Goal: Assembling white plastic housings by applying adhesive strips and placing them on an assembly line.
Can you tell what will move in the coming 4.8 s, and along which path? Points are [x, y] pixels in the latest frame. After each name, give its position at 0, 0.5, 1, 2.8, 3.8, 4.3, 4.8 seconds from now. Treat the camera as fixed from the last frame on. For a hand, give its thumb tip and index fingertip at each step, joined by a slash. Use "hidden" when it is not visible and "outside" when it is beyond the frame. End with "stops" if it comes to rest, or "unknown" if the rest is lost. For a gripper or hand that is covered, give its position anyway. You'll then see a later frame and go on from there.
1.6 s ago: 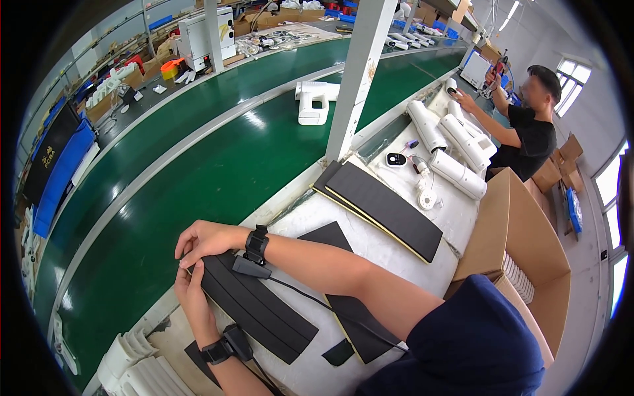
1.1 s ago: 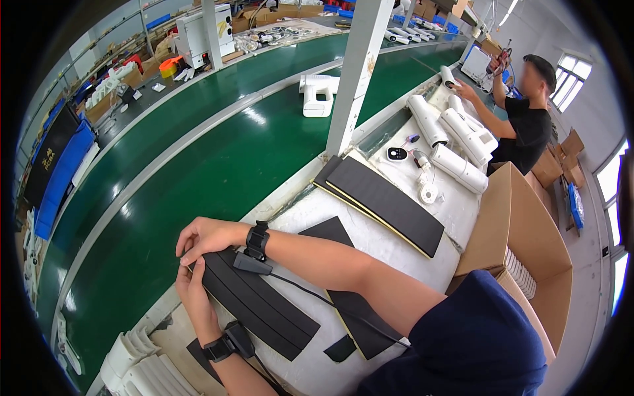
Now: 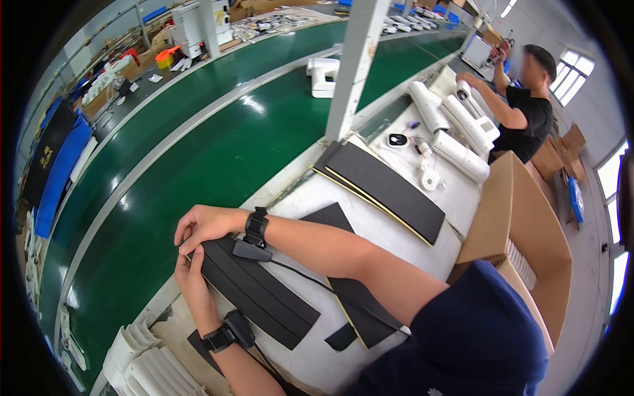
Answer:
black adhesive foam sheet: [255, 295] [260, 284] [253, 288] hidden [271, 319] stops
bunch of white plastic housing shells: hidden hidden hidden [521, 303] [532, 282] [558, 187] [132, 271]
right hand: [184, 252]/[181, 245] [251, 196]/[247, 183] [554, 149]/[546, 142] [523, 305]/[529, 301] [532, 287]/[543, 277] [574, 200]/[561, 179] [135, 260]/[136, 251]

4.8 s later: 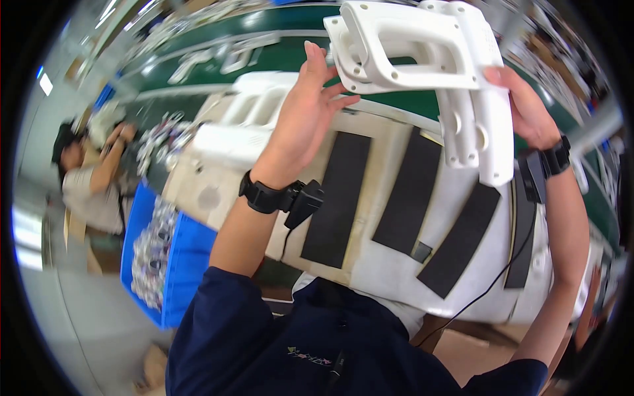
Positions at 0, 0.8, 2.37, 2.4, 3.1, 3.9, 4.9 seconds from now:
black adhesive foam sheet: [408, 193] [408, 193] [408, 193] [408, 193] [404, 193] [396, 186] [419, 185]
black adhesive foam sheet: [462, 241] [462, 241] [462, 241] [462, 241] [462, 241] [464, 245] [485, 243]
bunch of white plastic housing shells: [441, 67] [271, 76] [249, 77] [252, 76] [260, 67] stops
small black adhesive foam strip: hidden hidden hidden hidden [414, 134] [403, 120] [434, 126]
left hand: [308, 45]/[338, 50] [173, 90]/[202, 102] [250, 113]/[206, 83] [249, 114]/[204, 84] [423, 146]/[398, 136] [414, 137]/[411, 132] [442, 144]/[430, 118]
right hand: [485, 69]/[459, 68] [274, 58]/[276, 66] [291, 72]/[295, 39] [291, 70]/[296, 38] [443, 125]/[442, 128] [461, 191]/[483, 171] [464, 104]/[461, 106]

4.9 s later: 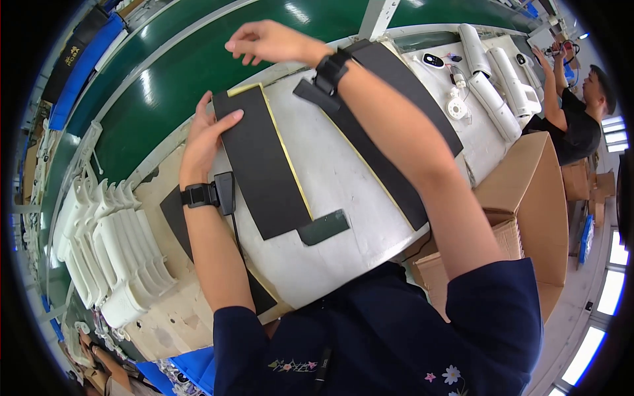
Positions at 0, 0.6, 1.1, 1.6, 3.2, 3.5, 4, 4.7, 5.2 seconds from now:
black adhesive foam sheet: [263, 162] [278, 159] [284, 157] [284, 160] [285, 159] [284, 159] [285, 158] [293, 156] [309, 147]
small black adhesive foam strip: [221, 100] [237, 90] [242, 88] [241, 88] [244, 82] [254, 61] [257, 55] [267, 48] [278, 29]
left hand: [241, 110]/[215, 94] [254, 109]/[243, 91] [257, 108]/[247, 93] [252, 103]/[247, 90] [252, 100]/[250, 93] [252, 99]/[250, 97] [251, 99]/[249, 107] [257, 100]/[250, 119] [262, 93]/[258, 112]
right hand: [227, 49]/[232, 49] [244, 81]/[239, 79] [244, 81]/[242, 81] [245, 82]/[242, 80] [245, 70]/[244, 78] [258, 49]/[255, 61] [263, 44]/[255, 58] [274, 43]/[265, 48] [281, 28]/[280, 28]

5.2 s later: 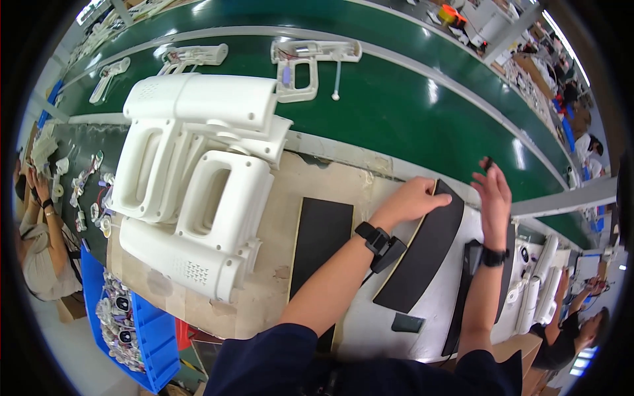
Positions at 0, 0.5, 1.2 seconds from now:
small black adhesive foam strip: [487, 163] [426, 59] [328, 48]
left hand: [448, 200]/[429, 204] [450, 189]/[441, 195] [450, 191]/[442, 191]
right hand: [493, 169]/[486, 160] [420, 70]/[418, 64] [332, 51]/[327, 42]

